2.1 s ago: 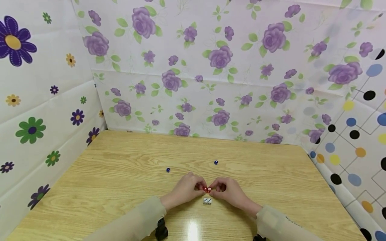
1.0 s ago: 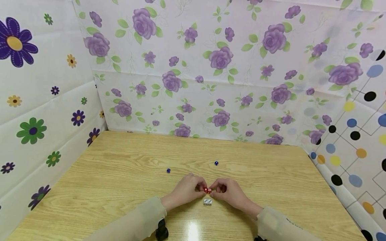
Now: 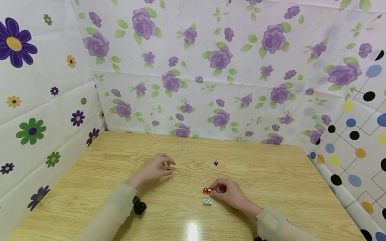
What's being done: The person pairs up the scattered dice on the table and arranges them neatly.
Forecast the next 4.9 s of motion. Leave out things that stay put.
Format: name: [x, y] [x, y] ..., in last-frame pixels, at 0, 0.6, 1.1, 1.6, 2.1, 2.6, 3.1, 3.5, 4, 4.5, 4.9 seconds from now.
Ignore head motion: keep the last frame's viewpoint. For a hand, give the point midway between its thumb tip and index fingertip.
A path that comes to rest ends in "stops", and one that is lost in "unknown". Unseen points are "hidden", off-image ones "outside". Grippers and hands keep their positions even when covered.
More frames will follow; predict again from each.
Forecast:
small blue die: [168, 171] [168, 171] [168, 170] [175, 171] [185, 174] [192, 177] [200, 179] [203, 180] stops
left hand: [173, 167] [167, 169] [168, 170] [174, 170] [184, 174] [190, 175] [198, 178] [200, 179] stops

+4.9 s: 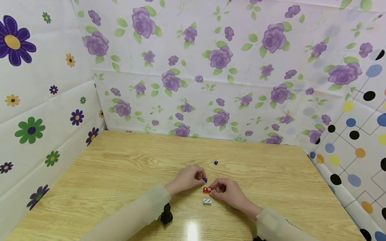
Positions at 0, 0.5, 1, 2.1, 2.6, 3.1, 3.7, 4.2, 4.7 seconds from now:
small blue die: [216, 163] [216, 163] [216, 163] [216, 163] [216, 167] [216, 171] [213, 176] [212, 179] [210, 180]
right hand: [207, 189] [207, 189] [214, 176] [213, 162] [213, 166] [213, 170] [211, 175] [209, 178] [208, 179]

